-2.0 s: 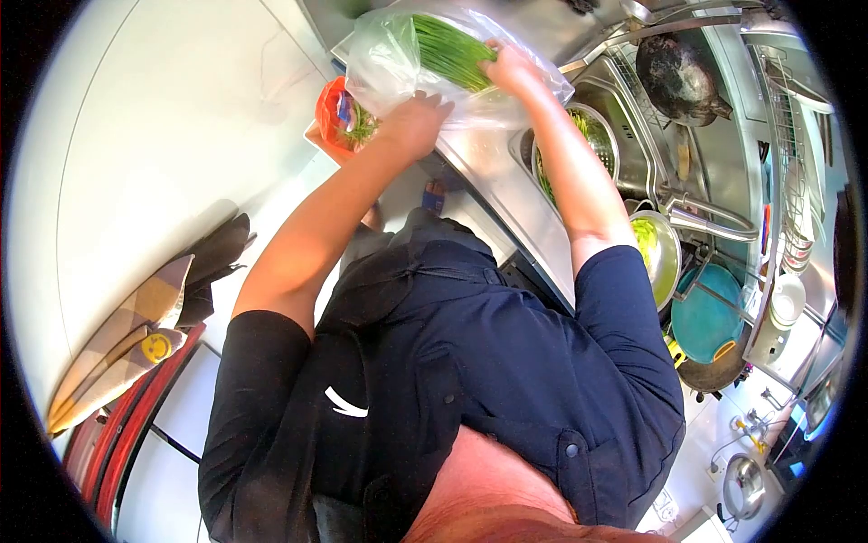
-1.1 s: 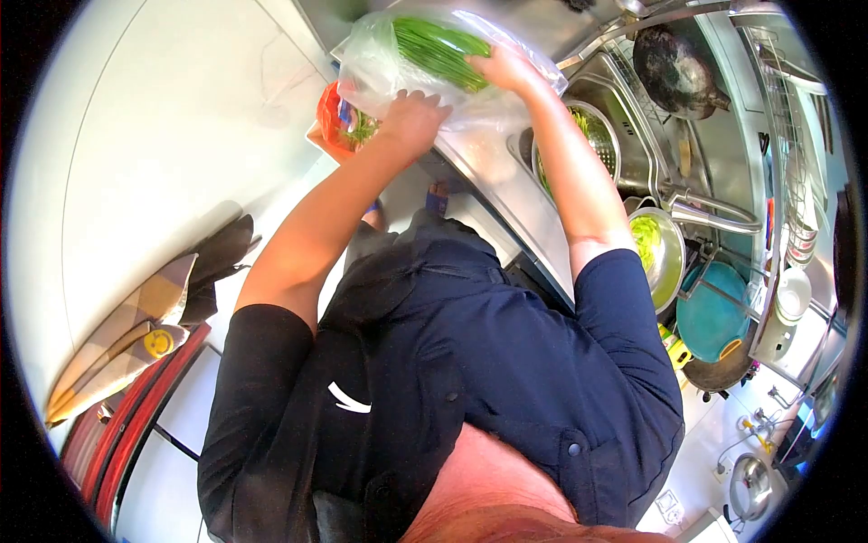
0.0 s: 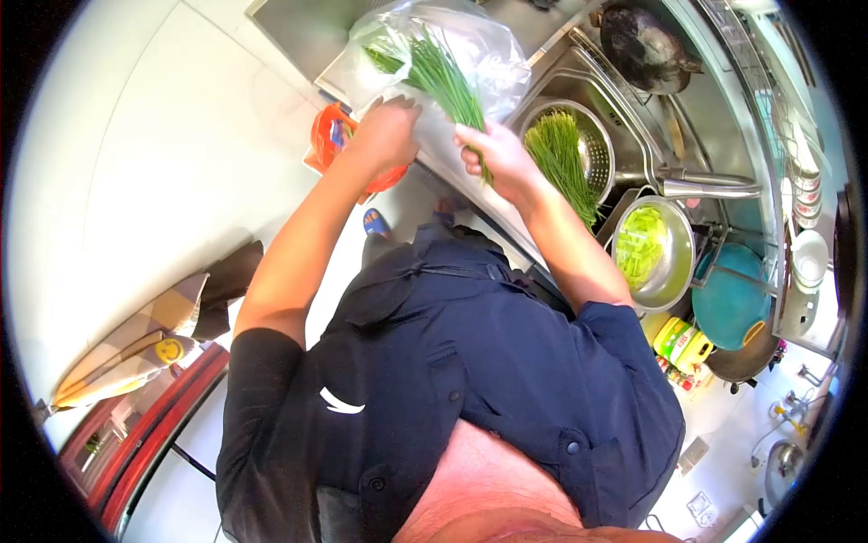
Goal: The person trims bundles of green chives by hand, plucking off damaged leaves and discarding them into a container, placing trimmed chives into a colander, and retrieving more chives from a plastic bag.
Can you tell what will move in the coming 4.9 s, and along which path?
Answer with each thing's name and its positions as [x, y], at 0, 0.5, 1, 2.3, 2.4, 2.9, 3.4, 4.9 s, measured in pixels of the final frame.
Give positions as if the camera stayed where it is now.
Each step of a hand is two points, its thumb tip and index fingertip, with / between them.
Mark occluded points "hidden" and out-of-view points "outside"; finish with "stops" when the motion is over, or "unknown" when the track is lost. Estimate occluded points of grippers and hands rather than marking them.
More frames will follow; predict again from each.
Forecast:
bunch of green chives: [450, 88] [444, 77] [359, 112] [308, 162] [305, 164] [278, 186] [278, 188] [286, 179]
clear plastic bag: [441, 57] [445, 77] stops
left hand: [407, 139]/[420, 110] [485, 160]/[482, 139] [401, 165]/[412, 150] [324, 221]/[329, 218] [321, 223]/[324, 224] [292, 229]/[306, 220] [304, 235]/[306, 227] [306, 227]/[314, 215]
right hand: [457, 125]/[455, 127] [456, 163]/[480, 107] [414, 202]/[423, 141] [342, 201]/[341, 188] [340, 200]/[342, 190] [338, 195]/[340, 184] [320, 213]/[317, 205] [326, 211]/[327, 210]

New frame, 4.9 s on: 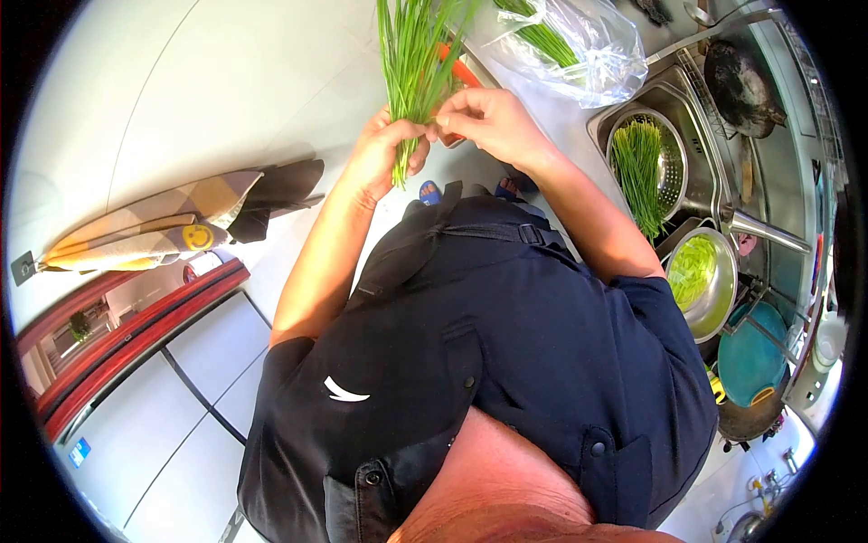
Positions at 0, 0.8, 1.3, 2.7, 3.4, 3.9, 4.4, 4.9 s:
bunch of green chives: [412, 75] [413, 72] [393, 77] [397, 81] [398, 82] [397, 83] [401, 86] [404, 85]
left hand: [421, 126]/[431, 117] [422, 137]/[426, 123] [400, 116]/[418, 112] [396, 125]/[426, 84] [395, 124]/[422, 86] [394, 126]/[421, 88] [403, 136]/[427, 97] [407, 137]/[427, 104]
right hand: [443, 120]/[440, 121] [438, 124]/[439, 129] [437, 136]/[437, 142] [435, 105]/[427, 111] [421, 132]/[418, 123] [425, 130]/[429, 122] [433, 129]/[438, 120] [437, 125]/[442, 118]

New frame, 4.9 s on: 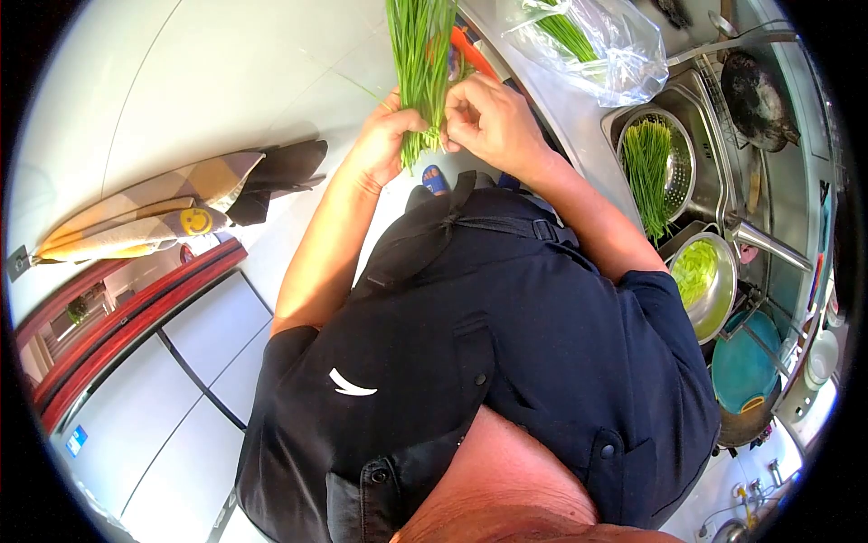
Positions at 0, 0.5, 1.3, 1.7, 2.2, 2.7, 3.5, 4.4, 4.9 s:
bunch of green chives: [422, 71] [419, 69] [349, 88] [335, 107] [355, 98] [387, 91] [441, 60] [454, 50] [449, 52]
left hand: [423, 125]/[445, 91] [421, 122]/[445, 96] [363, 163]/[379, 128] [347, 173]/[364, 140] [362, 174]/[385, 117] [394, 160]/[417, 119] [468, 119]/[481, 81] [469, 103]/[484, 77] [459, 109]/[487, 79]
right hand: [455, 114]/[461, 107] [458, 113]/[464, 105] [463, 80]/[465, 79] [468, 85]/[467, 80] [470, 87]/[472, 80] [471, 77]/[466, 81] [497, 81]/[489, 82] [516, 71]/[506, 73] [568, 53]/[557, 40]

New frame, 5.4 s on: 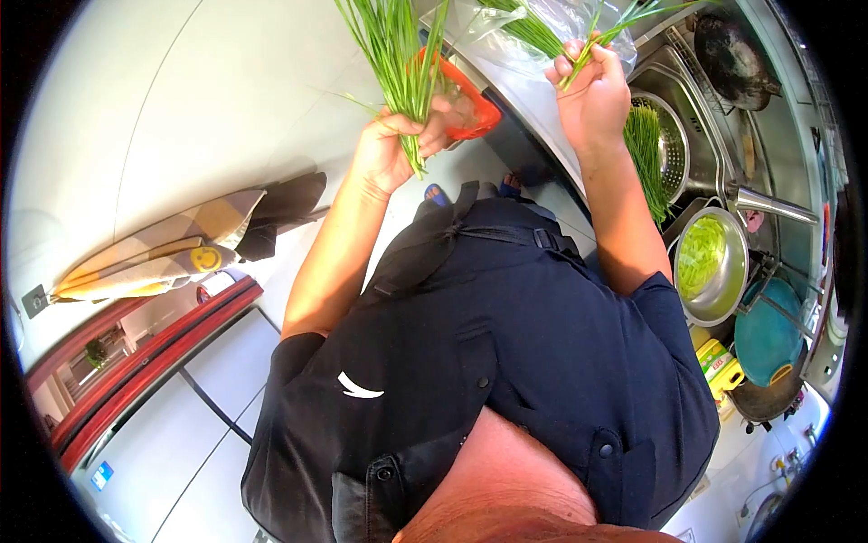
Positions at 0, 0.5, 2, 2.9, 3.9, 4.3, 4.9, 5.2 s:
bunch of green chives: [403, 75] [401, 72] [389, 80] [299, 159] [341, 102] [390, 53] [418, 42] [395, 47]
left hand: [414, 126]/[441, 88] [419, 105]/[439, 77] [389, 123]/[424, 119] [308, 212]/[342, 164] [351, 164]/[394, 108] [354, 90]/[441, 95] [462, 86]/[466, 89] [446, 87]/[450, 90]
right hand: [592, 46]/[580, 36] [484, 82]/[485, 52] [450, 93]/[448, 88] [449, 94]/[458, 93] [498, 75]/[457, 93] [555, 60]/[502, 63] [488, 60]/[466, 46] [445, 90]/[437, 60]

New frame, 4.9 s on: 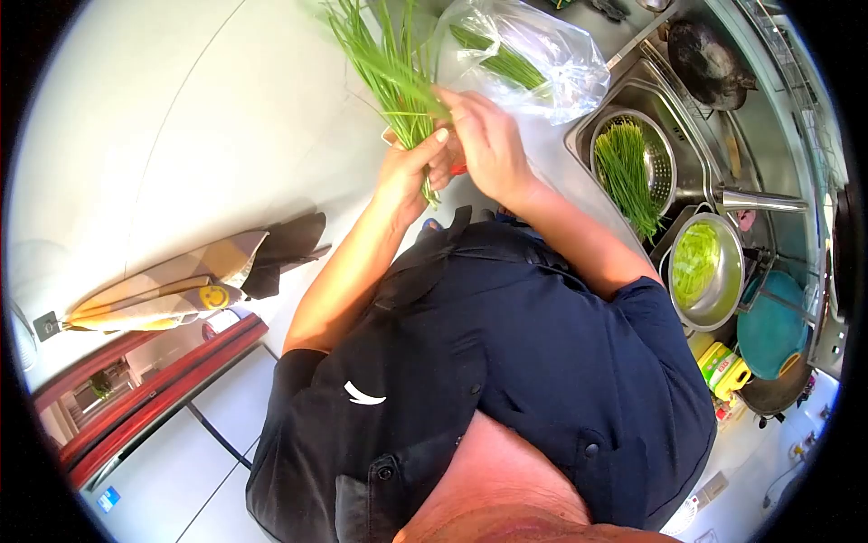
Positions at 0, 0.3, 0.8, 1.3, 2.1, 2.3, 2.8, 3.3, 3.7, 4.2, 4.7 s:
bunch of green chives: [399, 92] [379, 98] [331, 135] [321, 167] [338, 165] [354, 155] [479, 99] [527, 98] [511, 108] [501, 101] [494, 100]
left hand: [442, 130]/[447, 133] [428, 132]/[433, 134] [375, 167]/[382, 164] [365, 208]/[369, 205] [375, 206]/[378, 202] [389, 193]/[392, 193] [469, 168]/[469, 150] [481, 115]/[495, 126] [508, 147]/[523, 146] [497, 154]/[507, 145] [466, 135]/[502, 139]
right hand: [461, 106]/[443, 93] [426, 137]/[417, 108] [452, 119]/[445, 113] [440, 135]/[442, 133] [429, 135]/[425, 141] [409, 146]/[401, 152] [447, 161]/[440, 134] [518, 84]/[498, 99] [498, 94]/[474, 116] [501, 113]/[466, 98] [510, 119]/[471, 111]

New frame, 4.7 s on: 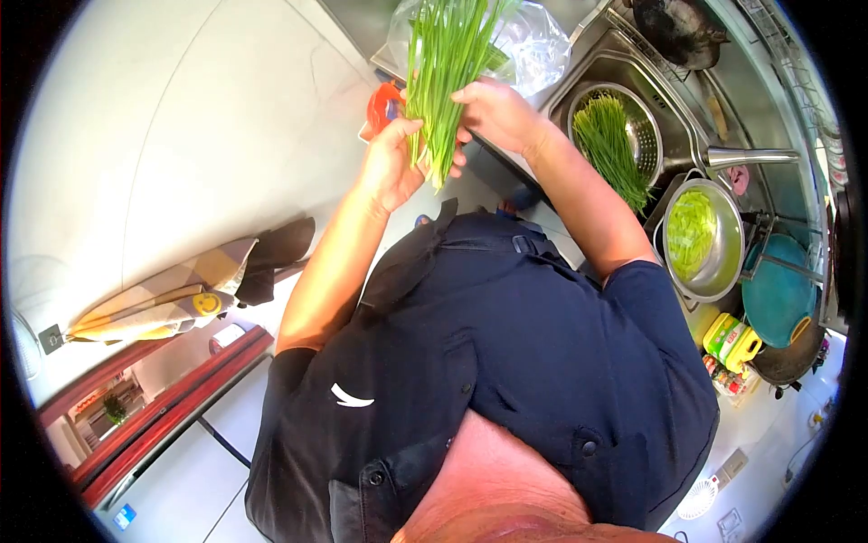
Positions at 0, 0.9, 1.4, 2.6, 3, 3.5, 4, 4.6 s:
bunch of green chives: [441, 79] [429, 91] [432, 92] [383, 86] [364, 92] [373, 95] [375, 98] [370, 93]
left hand: [417, 117]/[456, 117] [430, 127]/[456, 128] [418, 127]/[460, 122] [404, 152]/[416, 145] [387, 163]/[398, 157] [391, 172]/[400, 166] [392, 174]/[401, 170] [384, 169]/[396, 165]
right hand: [457, 95]/[421, 93] [435, 105]/[424, 114] [451, 106]/[431, 100] [467, 81]/[449, 64] [496, 40]/[493, 30] [476, 2]/outside [462, 20]/[460, 19] [476, 20]/[485, 18]

